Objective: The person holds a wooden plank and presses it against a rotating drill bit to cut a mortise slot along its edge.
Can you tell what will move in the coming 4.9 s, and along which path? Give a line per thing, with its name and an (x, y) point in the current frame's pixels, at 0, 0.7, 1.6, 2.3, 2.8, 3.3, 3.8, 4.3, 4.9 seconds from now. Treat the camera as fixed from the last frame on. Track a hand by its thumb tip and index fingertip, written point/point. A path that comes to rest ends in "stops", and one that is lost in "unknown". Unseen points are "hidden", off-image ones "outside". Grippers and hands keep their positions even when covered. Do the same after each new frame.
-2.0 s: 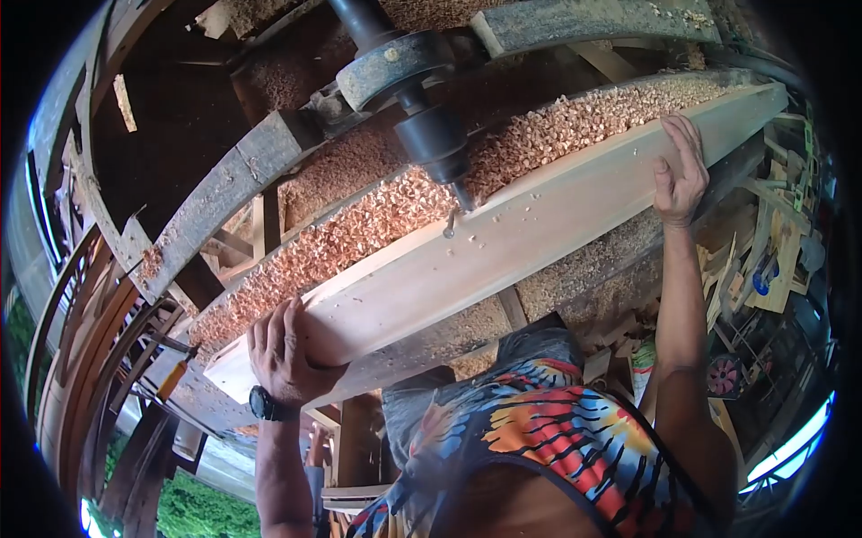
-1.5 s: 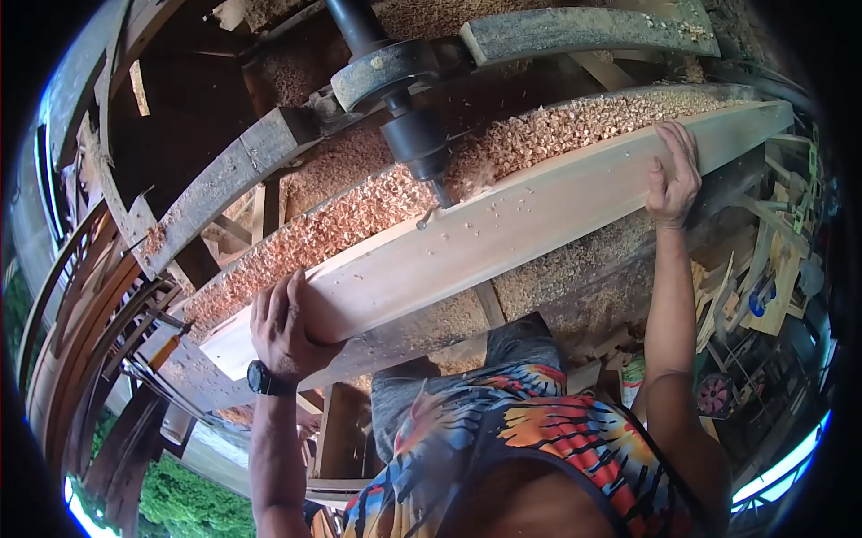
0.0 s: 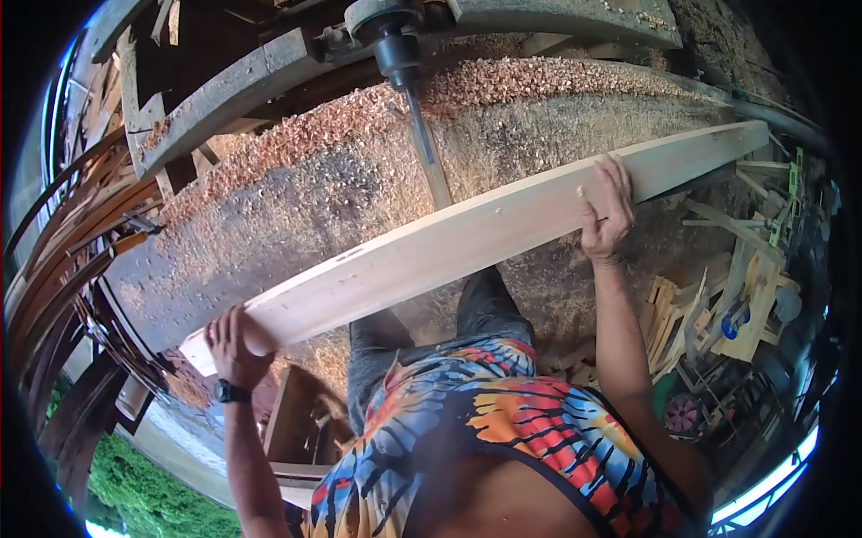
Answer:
long pale wooden plank: (447, 246) (455, 229) (422, 201) (423, 199) (423, 197) (428, 188) (425, 184) (424, 173) (419, 159)
left hand: (266, 343)/(239, 304) (362, 291)/(322, 233) (301, 279)/(267, 218) (301, 275)/(266, 213) (299, 274)/(266, 213) (299, 266)/(264, 206) (297, 264)/(260, 201) (292, 256)/(256, 193) (293, 245)/(250, 181)
right hand: (587, 198)/(600, 163) (616, 158)/(629, 141) (590, 141)/(604, 124) (586, 141)/(602, 122) (585, 140)/(602, 122) (581, 130)/(599, 108) (578, 126)/(598, 110) (577, 114)/(596, 103) (571, 103)/(594, 91)

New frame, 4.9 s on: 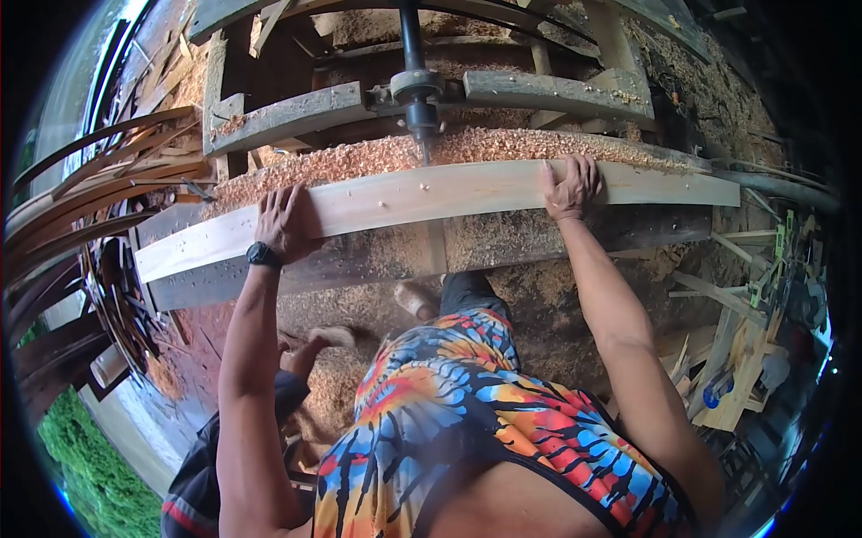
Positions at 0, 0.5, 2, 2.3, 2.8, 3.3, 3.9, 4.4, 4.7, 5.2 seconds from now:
long pale wooden plank: (423, 192) (423, 188) (416, 225) (415, 223) (416, 220) (415, 219) (414, 217) (411, 211) (415, 203) (416, 192)
left hand: (318, 238)/(302, 181) (317, 232)/(299, 175) (305, 267)/(290, 213) (307, 267)/(291, 210) (305, 264)/(291, 206) (304, 261)/(291, 205) (307, 257)/(291, 201) (303, 250)/(289, 189) (302, 242)/(288, 183) (302, 234)/(286, 172)
right hand: (542, 164)/(562, 156) (542, 160)/(562, 151) (530, 198)/(549, 186) (532, 195)/(549, 185) (531, 194)/(549, 183) (534, 196)/(549, 182) (534, 194)/(548, 181) (530, 186)/(548, 175) (530, 180)/(548, 169) (528, 168)/(547, 161)

